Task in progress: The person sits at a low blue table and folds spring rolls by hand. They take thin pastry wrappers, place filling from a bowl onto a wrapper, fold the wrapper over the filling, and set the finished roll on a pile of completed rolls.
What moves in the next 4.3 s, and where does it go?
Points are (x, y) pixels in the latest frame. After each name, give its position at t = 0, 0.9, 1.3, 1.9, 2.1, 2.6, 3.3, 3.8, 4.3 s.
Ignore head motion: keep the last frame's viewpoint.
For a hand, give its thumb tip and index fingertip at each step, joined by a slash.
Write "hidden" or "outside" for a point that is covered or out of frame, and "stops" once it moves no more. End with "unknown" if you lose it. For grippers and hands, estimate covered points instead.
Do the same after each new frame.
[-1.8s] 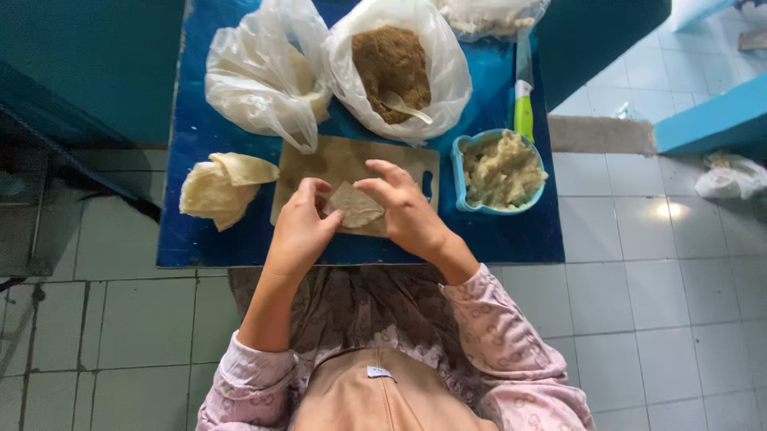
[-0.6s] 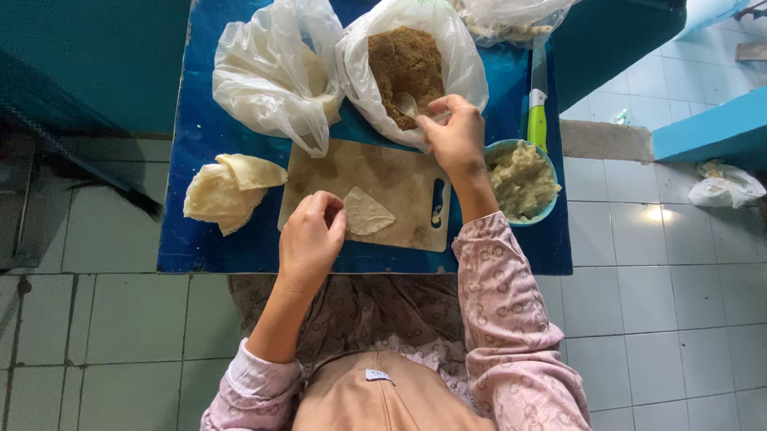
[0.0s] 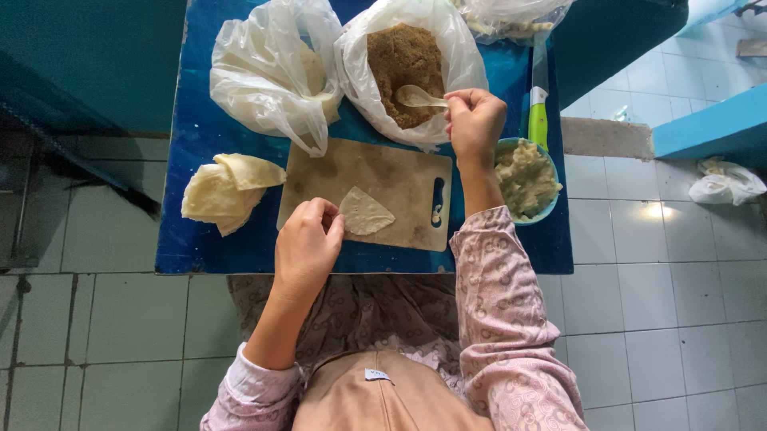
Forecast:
translucent plastic spoon: (425, 99) (375, 218) (373, 227) (420, 100) stops
left hand: (340, 216)/(332, 215) (340, 217)/(339, 210) (343, 215)/(341, 208) (352, 222)/(350, 215) (352, 222)/(348, 214) (353, 221)/(346, 202) (352, 223)/(347, 209) (351, 227)/(352, 219) (351, 228)/(353, 219)
right hand: (452, 96)/(446, 98) (403, 238)/(398, 226) (398, 260)/(388, 244) (388, 206)/(398, 204) (382, 215)/(389, 213) (373, 213)/(372, 195) (378, 219)/(378, 202) (378, 228)/(366, 200) (370, 216)/(376, 181)

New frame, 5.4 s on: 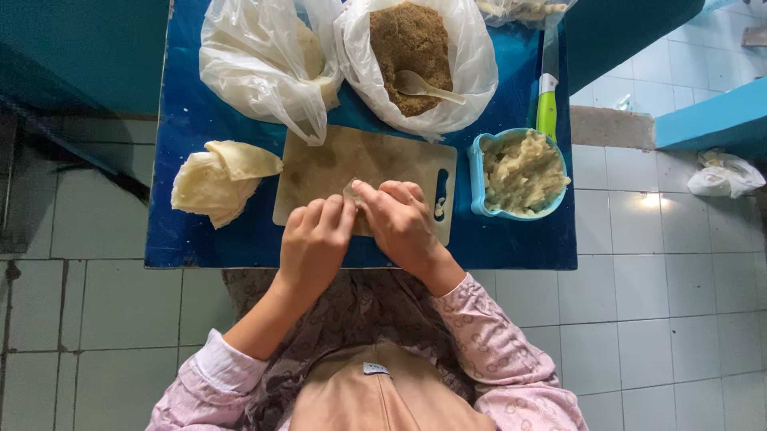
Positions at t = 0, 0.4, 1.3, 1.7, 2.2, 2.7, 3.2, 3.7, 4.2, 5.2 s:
thin pastry wrapper: (354, 193) (355, 194) (357, 188) (356, 184) (352, 156) hidden hidden hidden hidden hidden
small stack of pastry wrappers: (244, 159) (244, 159) (244, 159) (244, 159) (244, 159) (244, 159) (245, 135) (315, 197) (338, 196) (402, 191)
left hand: (342, 221)/(348, 198) (348, 212)/(347, 198) (340, 205)/(349, 187) (349, 201)/(348, 167) (269, 190)/(261, 155) (209, 202)/(188, 173) (218, 188)/(191, 162) (293, 207)/(319, 186) (335, 215)/(339, 191) (364, 228)/(360, 190)
right hand: (366, 204)/(358, 181) (366, 210)/(357, 180) (365, 199)/(358, 164) (376, 196)/(362, 158) (370, 158)/(364, 118) outside (260, 134)/(256, 58) (322, 218)/(319, 150) (353, 207)/(367, 151) (428, 191)/(451, 153)

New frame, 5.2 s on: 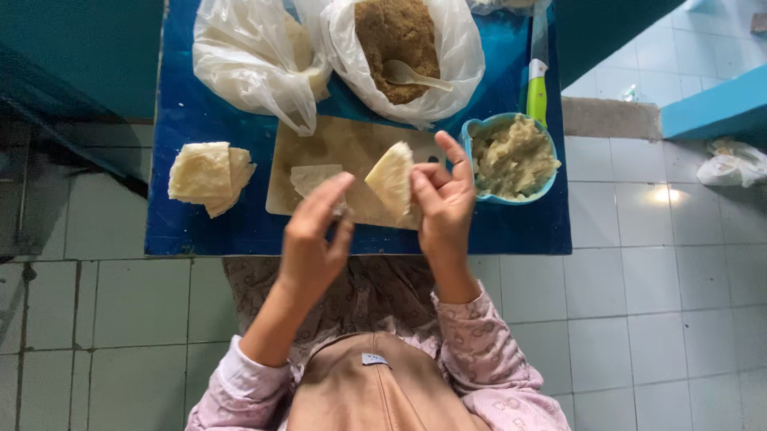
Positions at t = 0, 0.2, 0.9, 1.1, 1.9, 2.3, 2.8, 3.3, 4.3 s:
small stack of pastry wrappers: (392, 177) (362, 186) (406, 179) (396, 178) (266, 206) (311, 203) (344, 203) (357, 215) (358, 206)
thin pastry wrapper: (314, 182) (321, 189) (321, 189) (321, 189) (313, 204) (392, 194) (416, 182) stops
thin pastry wrapper: hidden hidden (285, 159) (304, 178) (316, 184) (414, 141) (410, 147) stops
left hand: (353, 212)/(347, 174) (361, 207)/(360, 183) (281, 179)/(283, 148) (333, 205)/(333, 177) (240, 208)/(249, 173) (284, 204)/(305, 165) (323, 217)/(334, 182) (346, 221)/(341, 199) (357, 226)/(355, 216)
right hand: (416, 176)/(439, 137) (377, 192)/(402, 146) (426, 172)/(435, 143) (402, 186)/(431, 146) (342, 182)/(338, 140) (401, 182)/(401, 136) (365, 207)/(363, 173) (377, 211)/(376, 166) (366, 216)/(382, 168)

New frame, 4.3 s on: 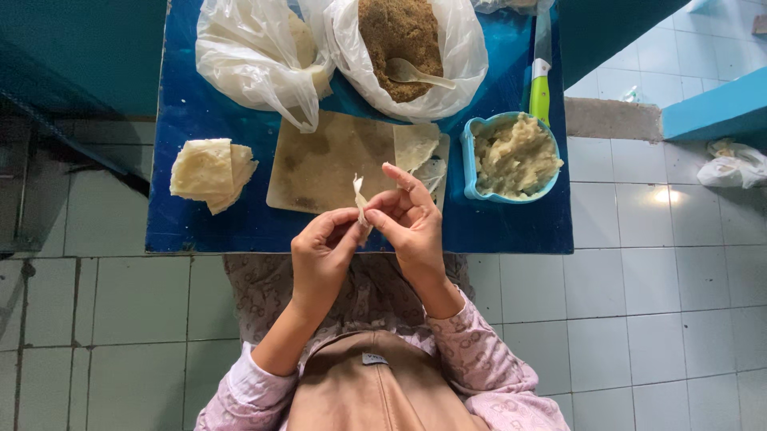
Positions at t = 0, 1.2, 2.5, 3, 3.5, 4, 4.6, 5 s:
small stack of pastry wrappers: (361, 204) (360, 219) (357, 223) (316, 198) (350, 197) (345, 177) stops
thin pastry wrapper: hidden hidden hidden (435, 172) (431, 151) (431, 151) (418, 154) (383, 196)
left hand: (360, 223)/(358, 214) (356, 218)/(353, 208) (343, 220)/(347, 218) (281, 203)/(297, 195) (336, 203)/(331, 189) (332, 182)/(321, 163) (327, 187)/(321, 175) (363, 190)/(379, 174)
right hand: (369, 213)/(385, 165) (374, 211)/(387, 164) (367, 215)/(388, 168) (447, 170)/(477, 137) (366, 197)/(365, 189) (375, 177)/(380, 139) (429, 146)/(435, 111) (406, 185)/(409, 143)

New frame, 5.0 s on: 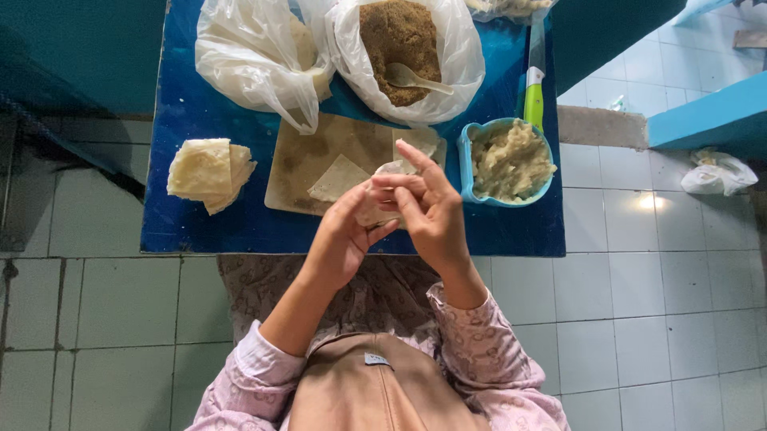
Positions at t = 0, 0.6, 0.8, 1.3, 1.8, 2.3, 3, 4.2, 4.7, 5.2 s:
translucent plastic spoon: (415, 80) (415, 80) (415, 80) (415, 80) (415, 80) (415, 80) (415, 80) (423, 74) (426, 80) (374, 169)
small stack of pastry wrappers: (338, 178) (338, 178) (338, 178) (338, 178) (338, 178) (338, 178) (349, 167) (351, 165) (351, 165) (338, 164)
thin pastry wrapper: (381, 199) (342, 221) (347, 209) (340, 194) (342, 193) (347, 191) (348, 191) (347, 190) (346, 191) (342, 193)
left hand: (362, 193)/(377, 178) (329, 211)/(334, 198) (328, 207)/(327, 192) (328, 195)/(315, 173) (324, 188)/(309, 181) (325, 187)/(311, 179) (328, 184)/(316, 182) (328, 184)/(315, 181) (323, 185)/(312, 184) (321, 188)/(309, 188)
right hand: (404, 188)/(407, 148) (355, 202)/(357, 163) (367, 197)/(376, 161) (458, 198)/(459, 176) (488, 202)/(487, 198) (455, 201)/(459, 184) (387, 153)/(365, 127) (458, 70)/(448, 69) (461, 73)/(452, 73) (415, 164)/(406, 160)

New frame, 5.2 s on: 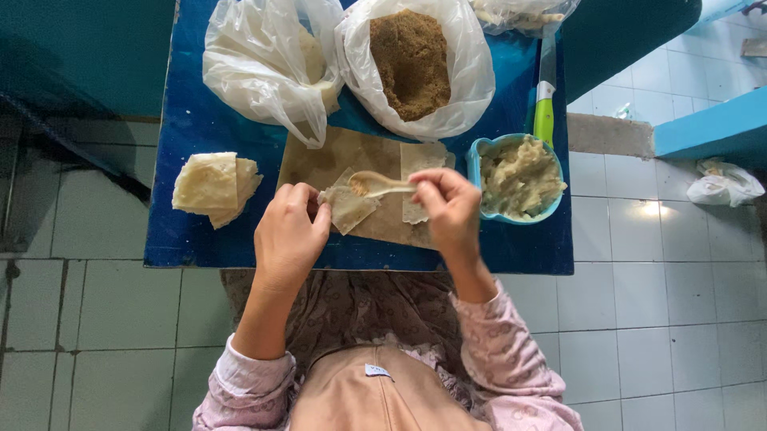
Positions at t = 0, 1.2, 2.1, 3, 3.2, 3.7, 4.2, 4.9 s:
translucent plastic spoon: (381, 184) (423, 96) stops
left hand: (327, 203)/(315, 203) (343, 202)/(336, 201) (344, 204)/(346, 197) (341, 216)/(336, 204) (341, 207)/(336, 199) (335, 202)/(334, 193) (330, 206)/(339, 193) (332, 209)/(335, 184)
right hand: (423, 181)/(413, 177) (376, 194)/(385, 189) (368, 215)/(358, 202) (356, 215)/(357, 206) (355, 201)/(360, 199) (357, 212)/(356, 203) (356, 207)/(352, 192) (353, 202)/(352, 188)

